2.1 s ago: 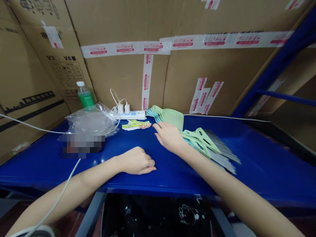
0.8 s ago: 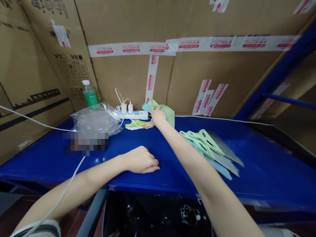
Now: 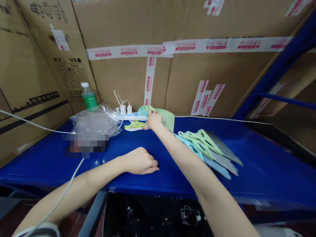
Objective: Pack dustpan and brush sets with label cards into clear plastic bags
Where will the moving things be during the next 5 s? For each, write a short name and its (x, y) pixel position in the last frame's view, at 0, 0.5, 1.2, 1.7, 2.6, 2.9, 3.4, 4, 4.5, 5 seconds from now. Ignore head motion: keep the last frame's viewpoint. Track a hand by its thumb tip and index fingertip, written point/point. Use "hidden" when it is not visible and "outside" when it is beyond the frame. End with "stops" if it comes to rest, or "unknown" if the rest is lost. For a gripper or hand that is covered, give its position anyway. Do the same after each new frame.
left hand: (158, 169)/(148, 169) (158, 169)/(148, 168) (156, 166)/(147, 166) (148, 151)/(144, 153) (149, 153)/(142, 155) stops
right hand: (149, 120)/(150, 113) (149, 120)/(152, 112) (148, 148)/(148, 149) (156, 145)/(157, 146) (158, 144)/(161, 146) (157, 147)/(159, 149) (159, 145)/(161, 146) (161, 142)/(163, 145) (162, 146)/(163, 148) (162, 146)/(164, 148)

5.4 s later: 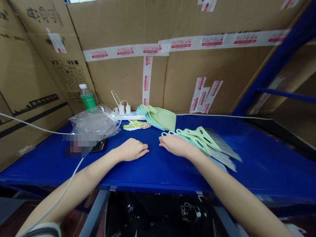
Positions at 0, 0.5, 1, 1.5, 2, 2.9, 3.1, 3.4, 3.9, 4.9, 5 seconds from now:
green dustpan: (164, 118) (164, 118) (164, 118) (164, 118) (164, 118) (163, 116) (163, 116) (160, 111) (143, 128) (148, 159) (148, 160)
green brush with grey bristles: (210, 140) (210, 140) (210, 140) (210, 140) (210, 140) (207, 136) (201, 135) (200, 131) (177, 131) (163, 150) (163, 151)
left hand: (147, 151)/(140, 155) (147, 151)/(140, 154) (147, 152)/(140, 154) (147, 151)/(140, 154) (146, 137)/(147, 135) (158, 123)/(158, 125) (158, 121)/(158, 124) (158, 117)/(158, 120) (142, 141)/(140, 142) (134, 139)/(130, 143) (131, 137)/(124, 142)
right hand: (160, 144)/(162, 145) (160, 144)/(162, 145) (160, 144)/(162, 145) (160, 144)/(160, 146) (180, 127)/(173, 122) (186, 127)/(182, 125) (178, 126)/(173, 126) (172, 124)/(168, 122) (158, 133)/(152, 130) (139, 157)/(136, 148) (137, 156)/(135, 149)

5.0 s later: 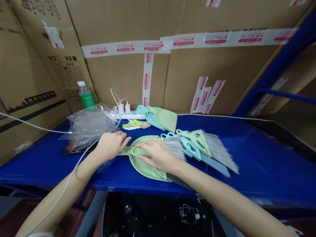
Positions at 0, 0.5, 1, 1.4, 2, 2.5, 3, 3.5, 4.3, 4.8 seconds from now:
green dustpan: (147, 161) (153, 162) (155, 161) (155, 160) (155, 161) (157, 164) stops
green brush with grey bristles: (163, 153) (161, 159) (157, 160) (157, 159) (156, 158) (157, 162) stops
left hand: (129, 137)/(123, 142) (135, 142)/(132, 150) (139, 146)/(132, 153) (139, 147)/(132, 155) (138, 146)/(141, 151) (140, 145)/(141, 148) stops
right hand: (136, 157)/(134, 149) (135, 155)/(137, 150) (150, 142)/(148, 144) (167, 137)/(160, 135) (172, 129)/(165, 129) (149, 149)/(143, 139) (149, 151)/(145, 139) (148, 150)/(144, 138) (148, 167)/(144, 139) (149, 167)/(144, 140)

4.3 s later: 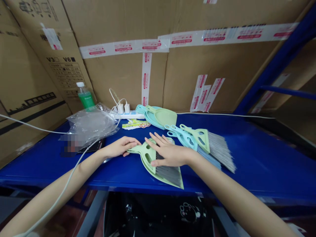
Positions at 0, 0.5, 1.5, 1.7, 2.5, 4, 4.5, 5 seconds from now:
left hand: (140, 145)/(142, 148) (140, 145)/(143, 147) (139, 148)/(143, 146) (139, 147)/(143, 146) (134, 136)/(132, 140) (134, 140)/(134, 133) (134, 140)/(134, 133) (132, 139)/(132, 132)

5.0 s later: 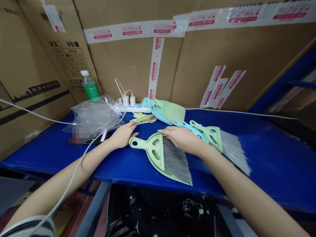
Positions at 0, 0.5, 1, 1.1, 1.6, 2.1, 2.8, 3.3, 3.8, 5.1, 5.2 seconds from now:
colorful label card: (141, 120) (148, 125) (157, 138) (161, 140) (168, 142) (174, 150) (176, 151) (175, 155) stops
left hand: (137, 132)/(138, 125) (132, 127)/(141, 124) (143, 137)/(152, 129) (145, 142)/(155, 131) (147, 148)/(157, 139) (148, 147)/(154, 145) stops
right hand: (170, 135)/(157, 132) (172, 129)/(165, 123) (164, 128)/(157, 123) (163, 128)/(156, 121) (162, 132)/(158, 120) (168, 139)/(164, 140) (172, 141)/(166, 139) (170, 144)/(164, 144) (169, 156)/(162, 141) (176, 133)/(169, 133) (178, 132)/(170, 132)

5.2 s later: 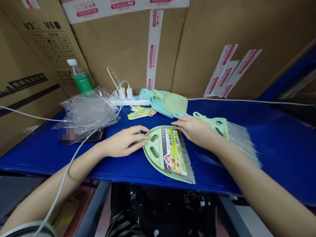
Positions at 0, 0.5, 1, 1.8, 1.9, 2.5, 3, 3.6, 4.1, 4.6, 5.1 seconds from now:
green dustpan: (163, 153) (163, 153) (163, 153) (162, 153) (162, 153) (162, 154) (163, 154) (175, 155) (172, 147) (170, 149) (170, 153)
green brush with grey bristles: (163, 149) (163, 150) (163, 150) (162, 150) (162, 150) (162, 151) (163, 150) (175, 150) (172, 142) (171, 143) (171, 148)
colorful label card: (174, 152) (174, 152) (174, 152) (173, 154) (173, 155) (175, 155) (173, 154) (184, 153) (181, 145) (179, 146) (179, 150)
clear plastic bag: hidden (91, 111) (91, 111) (90, 112) (89, 112) (87, 113) (88, 116) (108, 118) (125, 135) (128, 140) (129, 139)
left hand: (145, 144)/(152, 142) (144, 144)/(152, 142) (144, 144)/(152, 143) (111, 122)/(112, 120) (111, 121)/(112, 121) (109, 120)/(111, 119) (107, 122)/(110, 122) (128, 132)/(133, 134) (130, 156)/(139, 168) (141, 157)/(152, 160) (142, 150)/(147, 152)
right hand: (179, 126)/(170, 126) (187, 123)/(173, 124) (172, 127)/(162, 127) (176, 130)/(166, 130) (175, 129)/(166, 131) (166, 133)/(164, 130) (169, 126)/(165, 132) (175, 123)/(171, 127) (181, 119)/(179, 123) (180, 120)/(178, 126) (178, 124)/(175, 128)

